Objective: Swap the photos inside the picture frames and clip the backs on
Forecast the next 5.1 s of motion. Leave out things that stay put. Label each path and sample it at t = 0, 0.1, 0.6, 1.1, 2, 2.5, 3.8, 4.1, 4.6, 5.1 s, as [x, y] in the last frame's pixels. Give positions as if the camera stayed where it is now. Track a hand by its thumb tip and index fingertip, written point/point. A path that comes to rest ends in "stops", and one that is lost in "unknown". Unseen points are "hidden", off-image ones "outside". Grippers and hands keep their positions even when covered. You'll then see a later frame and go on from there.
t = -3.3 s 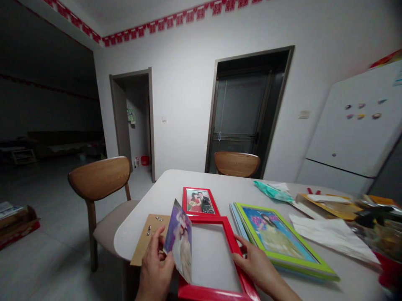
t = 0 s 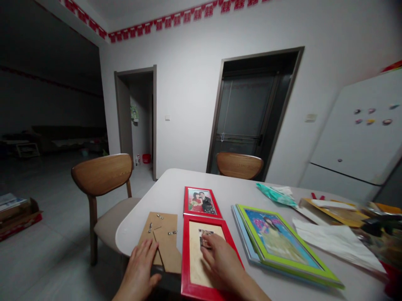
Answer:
red picture frame: [210, 258] [210, 258] [210, 258] [210, 258] [211, 255] [210, 255] [208, 255] [207, 256] [210, 259] [213, 243]
brown frame backing board: [160, 241] [161, 241] [166, 238] [216, 255] [216, 256] [213, 255] [207, 247] [200, 255] [204, 256] [222, 241]
left hand: [153, 278]/[157, 245] [150, 271]/[155, 243] [155, 263]/[158, 241] [207, 291]/[207, 261] outside/[205, 272] outside/[202, 286] outside/[195, 288] outside/[196, 289] outside/[202, 292] [220, 286]/[218, 269]
right hand: [203, 247]/[200, 239] [184, 255]/[182, 243] [177, 260]/[175, 244] [234, 285]/[226, 265] [224, 282]/[215, 268] outside/[207, 286] [194, 248]/[190, 248] [199, 234]/[196, 233] [203, 223]/[204, 225] [236, 231]/[231, 229]

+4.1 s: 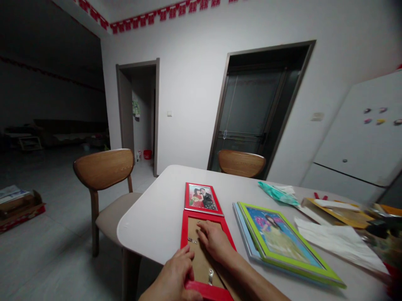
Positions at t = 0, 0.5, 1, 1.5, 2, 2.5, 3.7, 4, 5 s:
red picture frame: [209, 253] [211, 255] [214, 239] [268, 221] [281, 235] [267, 227] [273, 230] stops
purple wedding photo: hidden hidden hidden [268, 220] [281, 233] [267, 225] [273, 228] stops
brown frame backing board: [206, 253] [209, 259] [214, 238] hidden hidden hidden hidden hidden hidden
red picture frame: [203, 199] [203, 199] [203, 199] [203, 199] [203, 199] [203, 199] [200, 227] [201, 234] [206, 243]
brown frame backing board: hidden hidden hidden hidden hidden hidden [205, 232] [202, 232] [204, 241]
left hand: outside/[197, 284] outside/[203, 287] [221, 282]/[220, 266] [251, 235]/[235, 212] [269, 270]/[257, 236] [229, 238]/[223, 215] [198, 228]/[191, 211] [187, 253]/[179, 232] [196, 276]/[194, 265]
right hand: [199, 230]/[196, 229] [204, 219]/[205, 221] [237, 228]/[232, 226] [287, 221]/[284, 213] [310, 241]/[304, 233] [289, 237]/[283, 226] [212, 238]/[208, 220] [209, 252]/[205, 236] [217, 244]/[212, 240]

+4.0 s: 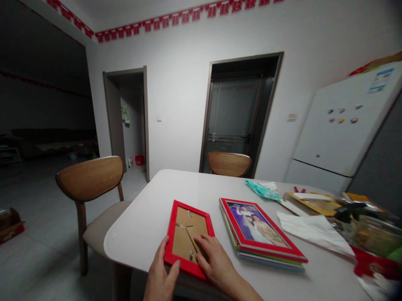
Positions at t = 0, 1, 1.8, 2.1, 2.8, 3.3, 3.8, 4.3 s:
red picture frame: [190, 237] [195, 246] [195, 249] [194, 248] [195, 249] [195, 249] [201, 252] [197, 250]
brown frame backing board: [190, 235] [191, 244] [188, 246] [189, 245] [187, 248] [188, 245] [162, 239] [143, 238]
left hand: [176, 259]/[168, 237] [185, 281]/[184, 270] [181, 284]/[181, 275] [181, 284]/[180, 276] [184, 289]/[181, 274] [182, 278]/[182, 250] [155, 237]/[157, 234] [132, 237]/[131, 228]
right hand: [198, 255]/[194, 239] [206, 246]/[201, 242] [188, 235]/[185, 236] [179, 232]/[180, 236] [191, 225]/[189, 219] [201, 249]/[196, 234] [201, 237]/[199, 229] [218, 247]/[213, 234]

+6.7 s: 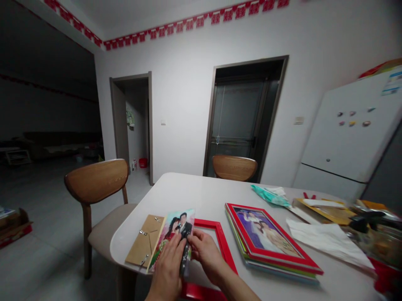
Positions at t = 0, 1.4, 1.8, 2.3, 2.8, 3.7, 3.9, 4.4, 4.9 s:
photo of couple with red dress: [174, 239] [206, 250] [203, 254] [206, 254] [206, 254] hidden hidden hidden hidden
brown frame backing board: [146, 241] [146, 241] [151, 241] [152, 241] [182, 242] [202, 254] [201, 252] [200, 255] [198, 252]
left hand: [175, 266]/[186, 240] [194, 283]/[198, 263] [163, 287]/[167, 253] [138, 270]/[142, 249] [188, 268]/[184, 243] outside/[198, 269] outside/[197, 274] outside/[197, 279] outside/[196, 283]
right hand: [185, 232]/[181, 232] [215, 238]/[213, 237] [212, 243]/[211, 235] [155, 270]/[160, 252] [208, 265]/[200, 249] [220, 260]/[214, 254] [216, 251]/[214, 250] [217, 256]/[215, 255] [204, 287]/[199, 288]

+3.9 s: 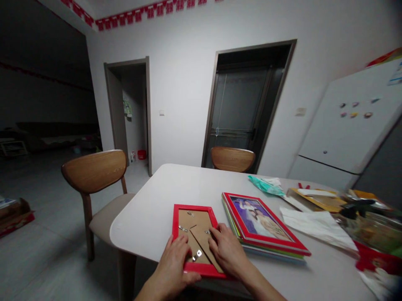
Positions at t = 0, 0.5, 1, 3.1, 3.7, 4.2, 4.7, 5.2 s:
red picture frame: [259, 221] [259, 221] [259, 221] [259, 221] [259, 221] [259, 221] [217, 214] [206, 195]
red picture frame: [198, 239] [199, 241] [198, 239] [205, 226] [271, 204] [272, 218] [217, 196] [206, 193]
photo of couple with red dress: hidden hidden hidden hidden [258, 201] [262, 216] [215, 196] [203, 190]
brown frame backing board: [198, 237] [198, 239] [196, 236] [209, 222] hidden hidden hidden hidden
stack of green and blue picture frames: [264, 250] [264, 250] [264, 250] [264, 250] [264, 250] [264, 250] [214, 220] [204, 210]
left hand: [198, 284]/[193, 257] [199, 285]/[193, 261] [196, 282]/[192, 265] [205, 258]/[203, 249] [248, 214]/[230, 198] [253, 243]/[242, 215] [196, 219]/[191, 201] [178, 208]/[174, 196]
right hand: [212, 237]/[210, 236] [213, 241]/[211, 240] [199, 268]/[195, 270] [228, 217]/[224, 212] [274, 201]/[272, 190] [282, 217]/[274, 219] [229, 202]/[226, 201] [224, 192]/[225, 187]

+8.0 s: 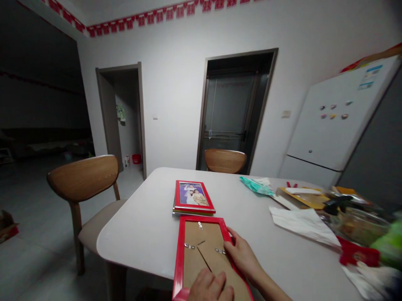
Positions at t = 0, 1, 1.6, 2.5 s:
brown frame backing board: [207, 253] [203, 257] [199, 256] [204, 245]
left hand: [228, 288]/[230, 286] [180, 254]/[180, 232] [179, 253]/[180, 233] unknown
right hand: [226, 240]/[220, 226] [217, 243]/[212, 237] [185, 236]/[184, 238] [207, 276]/[201, 265]

